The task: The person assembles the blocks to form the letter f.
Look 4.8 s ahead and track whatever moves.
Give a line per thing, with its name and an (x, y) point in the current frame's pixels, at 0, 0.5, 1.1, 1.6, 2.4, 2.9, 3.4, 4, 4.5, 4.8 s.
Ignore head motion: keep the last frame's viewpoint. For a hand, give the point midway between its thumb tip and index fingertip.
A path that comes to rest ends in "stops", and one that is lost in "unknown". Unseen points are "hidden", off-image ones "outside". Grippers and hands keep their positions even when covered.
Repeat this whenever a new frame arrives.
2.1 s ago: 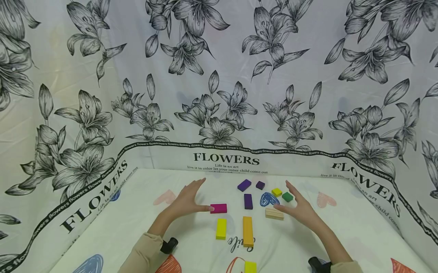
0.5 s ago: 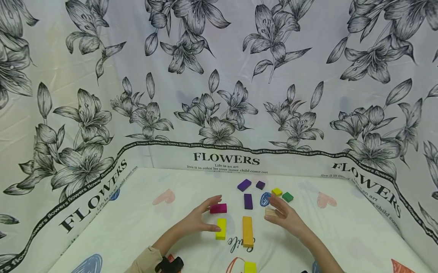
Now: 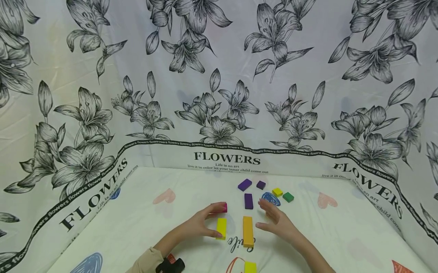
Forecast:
left hand: (220, 220) (219, 225) (219, 224) (219, 224) (219, 225) (219, 224) (219, 224) (219, 225) stops
right hand: (253, 212) (244, 221) (242, 227) (242, 228) (244, 222) (244, 224) stops

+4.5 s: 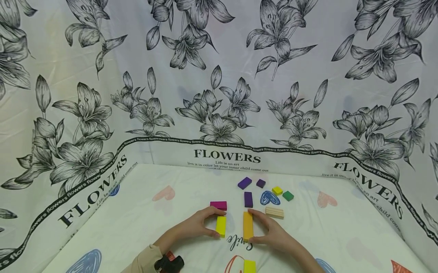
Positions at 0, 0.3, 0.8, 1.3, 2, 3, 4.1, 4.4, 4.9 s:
yellow rectangular block: (250, 267) (250, 267) (250, 267) (250, 267) (250, 267) (250, 267) (250, 266) (249, 266) (249, 258)

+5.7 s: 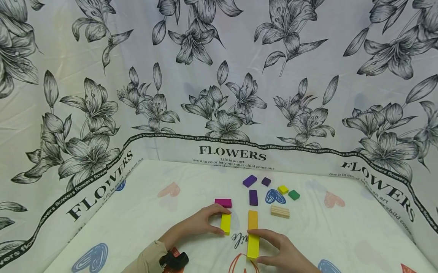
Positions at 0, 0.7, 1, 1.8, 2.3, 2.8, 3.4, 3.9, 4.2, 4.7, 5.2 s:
right hand: (246, 244) (244, 248) (245, 249) (245, 249) (245, 249) (245, 249) (246, 250) (247, 236) (249, 221) (252, 201) (252, 195)

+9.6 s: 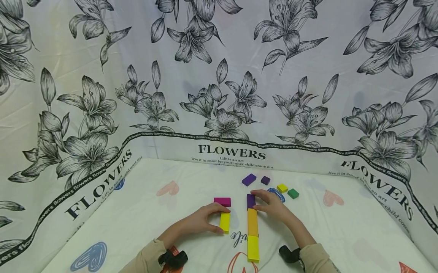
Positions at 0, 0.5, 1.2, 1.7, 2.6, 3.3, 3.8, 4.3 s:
left hand: (224, 223) (223, 223) (224, 223) (224, 223) (223, 220) (223, 220) (221, 207) (218, 201)
right hand: (247, 200) (247, 201) (247, 209) (244, 222) stops

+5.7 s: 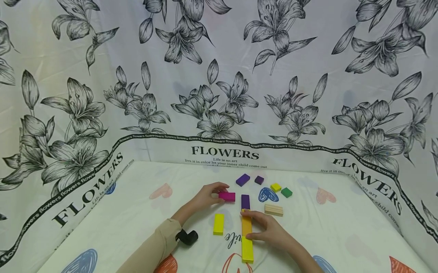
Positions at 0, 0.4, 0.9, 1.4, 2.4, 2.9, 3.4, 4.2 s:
left hand: (222, 195) (226, 195) (228, 196) (229, 197) (229, 195) (236, 207) (242, 218) (245, 225)

